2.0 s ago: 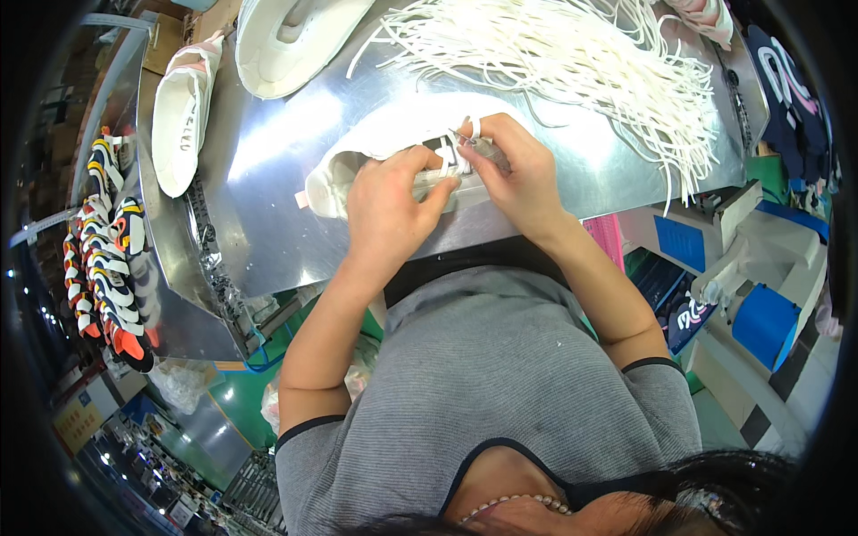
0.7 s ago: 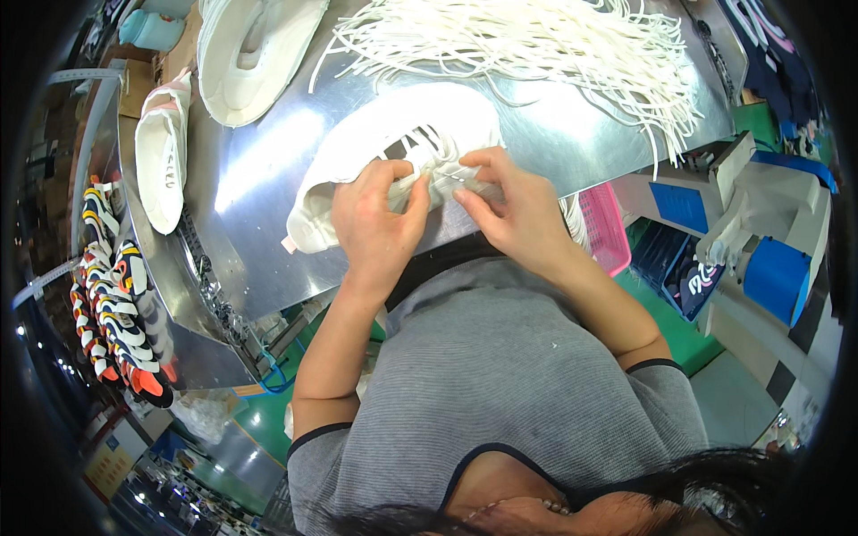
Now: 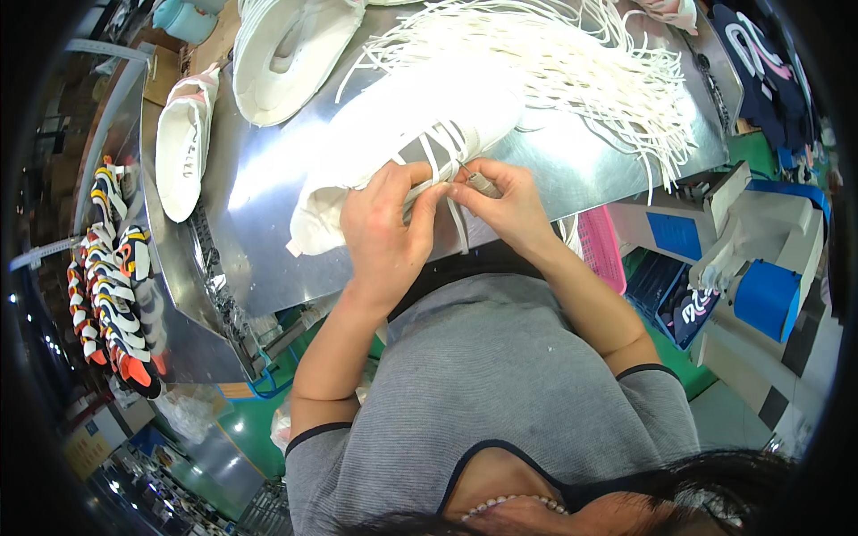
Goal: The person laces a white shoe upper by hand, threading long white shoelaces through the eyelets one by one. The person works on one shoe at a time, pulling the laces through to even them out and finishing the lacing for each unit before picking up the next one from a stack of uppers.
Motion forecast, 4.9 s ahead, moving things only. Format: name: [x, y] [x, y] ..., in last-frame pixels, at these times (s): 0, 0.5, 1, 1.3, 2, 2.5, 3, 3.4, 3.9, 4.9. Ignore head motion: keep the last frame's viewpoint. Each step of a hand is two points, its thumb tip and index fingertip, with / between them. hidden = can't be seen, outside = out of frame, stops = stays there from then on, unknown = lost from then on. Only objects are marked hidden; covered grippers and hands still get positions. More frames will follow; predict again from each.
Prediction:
white shoe upper: [402, 145] [405, 154] [405, 156] [411, 158] [413, 180] [394, 181] [417, 184] [421, 184] [400, 205] [411, 193]
white shoelace: [446, 158] [450, 170] [449, 161] [448, 162] [454, 197] [428, 199] [449, 185] [458, 186] [442, 204] [446, 198]
small lacing hook tool: [480, 182] [483, 152] [489, 147] [486, 198] hidden hidden [490, 91] [521, 94] [456, 170] [503, 158]
left hand: [437, 188]/[430, 181] [435, 196]/[428, 179] [447, 192]/[425, 183] [446, 188]/[424, 185] [448, 219]/[443, 216] [421, 222]/[423, 215] [434, 223]/[435, 216] [445, 222]/[447, 197] [435, 193]/[400, 163] [417, 195]/[382, 158]
right hand: [450, 187]/[450, 186] [458, 162]/[462, 150] [470, 150]/[479, 136] [479, 198]/[487, 196] [483, 194]/[457, 169] [452, 194]/[438, 186] [454, 104]/[448, 88] [483, 112]/[479, 95] [431, 180]/[429, 164] [479, 172]/[482, 159]

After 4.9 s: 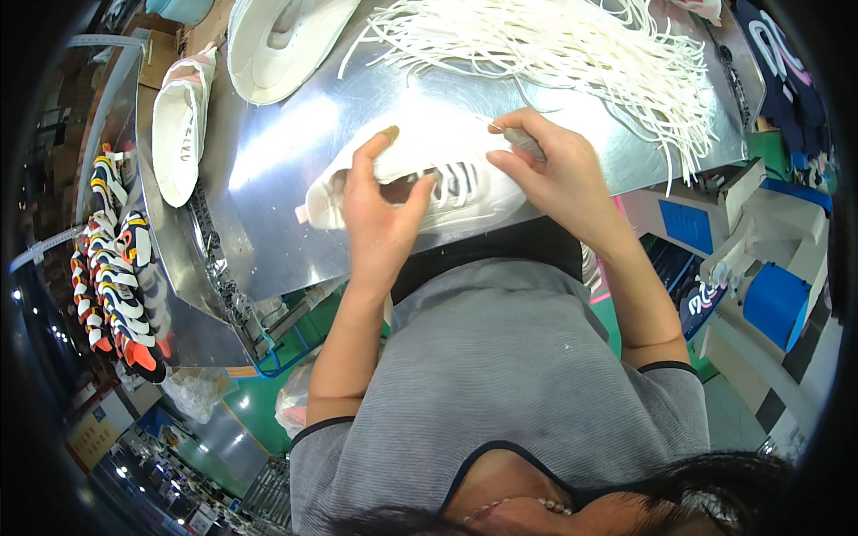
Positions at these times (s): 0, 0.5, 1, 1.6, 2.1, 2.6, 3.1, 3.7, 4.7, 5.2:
white shoe upper: [418, 174] [428, 164] [437, 155] [426, 165] [428, 159] [429, 161] [421, 189] [420, 192] [428, 240] [442, 285]
white shoelace: [456, 180] [455, 180] [464, 161] [454, 167] [458, 162] [462, 166] [458, 180] [452, 188] [456, 258] [477, 299]
small lacing hook tool: [519, 139] [497, 182] [474, 225] [493, 185] [494, 211] [478, 207] [492, 138] [481, 151] hidden hidden
left hand: [425, 176]/[388, 136] [443, 181]/[422, 133] [433, 153]/[417, 123] [433, 208]/[422, 182] [446, 194]/[427, 182] [448, 209]/[443, 186] [405, 210]/[432, 203] [406, 225]/[417, 208] [435, 273]/[430, 158] [451, 298]/[465, 190]
right hand: [493, 153]/[497, 140] [469, 191]/[453, 173] [462, 227]/[452, 214] [454, 192]/[457, 195] [479, 214]/[490, 209] [478, 213]/[482, 204] [476, 144]/[481, 139] [473, 163]/[479, 150] [514, 214]/[488, 208] [519, 258]/[499, 225]

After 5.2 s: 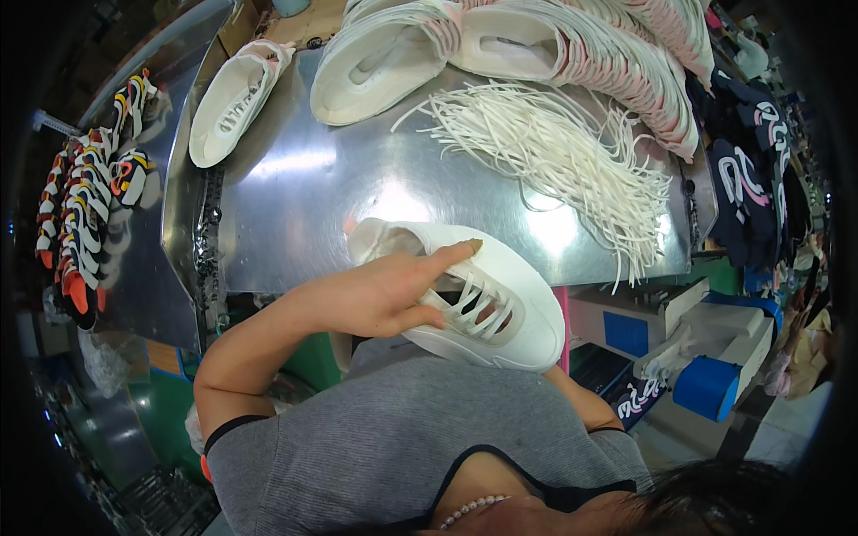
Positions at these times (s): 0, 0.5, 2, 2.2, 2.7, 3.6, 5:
white shoe upper: [459, 292] [460, 289] [226, 106] [236, 101] stops
white shoelace: [480, 307] [477, 296] hidden [233, 112] stops
small lacing hook tool: hidden hidden [476, 237] [484, 162] [454, 117] [440, 212] [457, 229]
white shoe upper: [375, 74] [375, 74] [375, 74] [375, 74] [370, 75] [390, 222] [394, 209]
white shoelace: hidden hidden hidden hidden hidden [425, 243] [445, 259]
left hand: [440, 323]/[475, 242] [444, 315]/[476, 243] [257, 107]/[253, 85] [278, 100]/[267, 83] [314, 94]/[305, 98] [394, 188]/[381, 227] [421, 214]/[426, 214]
right hand: [488, 315]/[474, 289] [500, 295]/[483, 276] [462, 236]/[464, 226] [471, 159]/[474, 150] [443, 119]/[451, 114] [424, 211]/[422, 212] [434, 229]/[432, 233]

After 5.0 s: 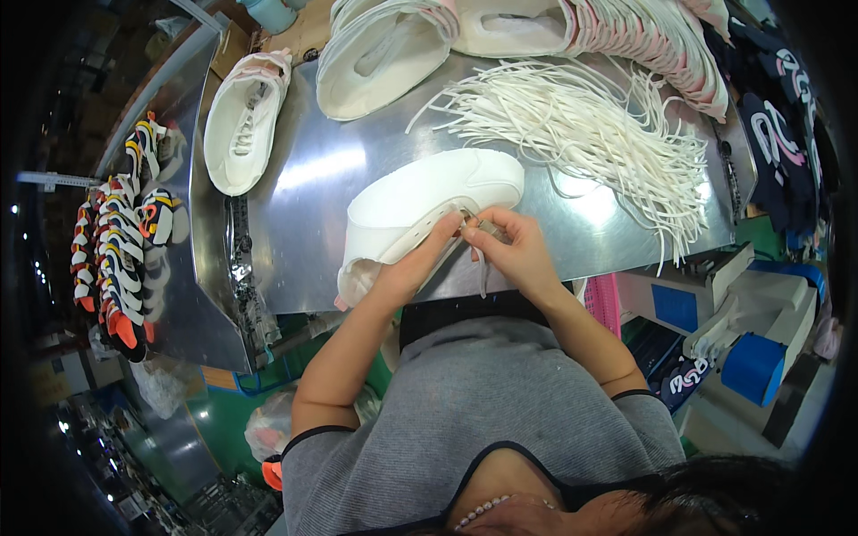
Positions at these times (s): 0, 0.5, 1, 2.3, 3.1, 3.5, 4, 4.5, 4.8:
small lacing hook tool: [489, 229] [505, 233] hidden [576, 299] [508, 210] [509, 250] [540, 226] [569, 203] [574, 202]
white shoe upper: [422, 214] [435, 226] [446, 246] [447, 203] [448, 210] [458, 210] [460, 221] [462, 212] [474, 223]
white shoelace: [480, 261] [477, 256] [485, 268] [564, 261] [490, 229] [491, 238] [491, 248] [507, 263] [511, 260]
left hand: [450, 217]/[457, 214] [466, 228]/[467, 228] [484, 242]/[480, 219] [443, 225]/[445, 206] [483, 233]/[472, 228] [479, 233]/[471, 229] [483, 256]/[491, 231] [483, 258]/[486, 237] [506, 247]/[501, 254]
right hand: [465, 233]/[464, 235] [493, 236]/[494, 230] [480, 228]/[490, 224] [544, 304]/[545, 305] [492, 215]/[496, 212] [508, 252]/[513, 251] [493, 238]/[503, 237] [536, 216]/[558, 192] [530, 210]/[557, 188]

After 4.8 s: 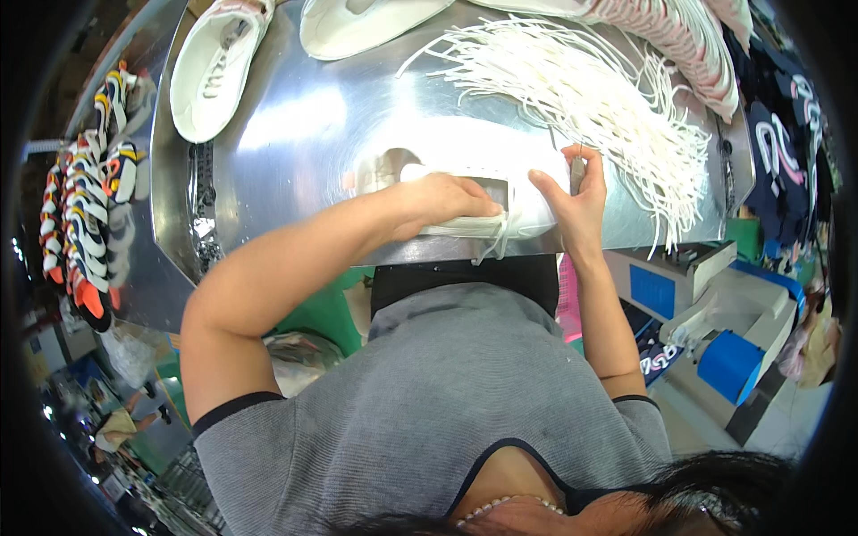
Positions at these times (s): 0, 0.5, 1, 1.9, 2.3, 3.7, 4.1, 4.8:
small lacing hook tool: [576, 172] [564, 187] [568, 186] [598, 225] [528, 172] hidden hidden [531, 138]
white shoe upper: [463, 181] [465, 191] [460, 186] [489, 156] [443, 169] [460, 171] [450, 173] [466, 161]
white shoelace: [503, 225] [500, 216] [474, 205] [560, 227] [480, 206] hidden [498, 207] [500, 203]
left hand: [499, 210]/[491, 218] [495, 187]/[496, 183] [420, 177]/[420, 169] [510, 174]/[519, 165] [445, 160]/[431, 158] [474, 184]/[478, 175] [475, 187]/[471, 163] [459, 211]/[454, 202]
right hand: [528, 174]/[559, 154] [536, 178]/[545, 175] [536, 176]/[550, 167] [549, 213]/[558, 171] [502, 170]/[500, 148] [478, 188]/[486, 182] [505, 160]/[507, 146] [524, 133]/[530, 120]

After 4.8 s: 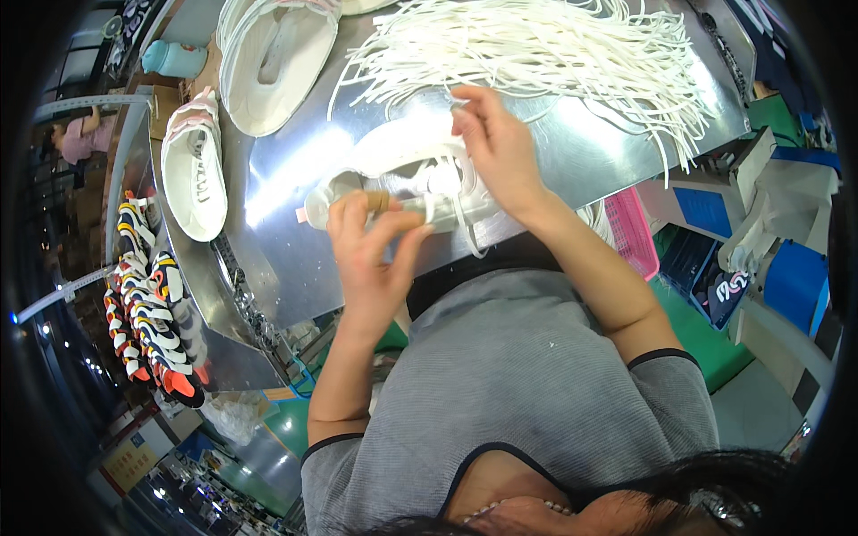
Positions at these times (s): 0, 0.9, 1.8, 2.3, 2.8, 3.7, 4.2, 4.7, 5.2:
small lacing hook tool: [466, 118] [461, 194] [469, 189] hidden hidden [468, 147] [467, 167] [473, 159] [468, 190]
white shoe upper: [402, 177] [401, 172] [412, 164] [422, 174] [417, 192] [425, 202] [421, 222] [417, 214] [405, 203]
white shoelace: [453, 201] [439, 188] [452, 188] [442, 203] [457, 204] [457, 202] [450, 212] [457, 211] [447, 215]
left hand: [416, 226]/[405, 221] [428, 207]/[412, 198] [429, 202]/[414, 193] [439, 221]/[431, 214] [445, 234]/[439, 228] [450, 236]/[437, 216] [438, 210]/[417, 188] [431, 197]/[413, 186] [432, 204]/[399, 177]
right hand: [454, 117]/[458, 100] [453, 201]/[460, 185] [459, 199]/[468, 180] [458, 206]/[457, 190] [464, 206]/[461, 192] [450, 156]/[435, 138] [440, 188]/[432, 175] [456, 171]/[454, 158] [459, 198]/[462, 182]

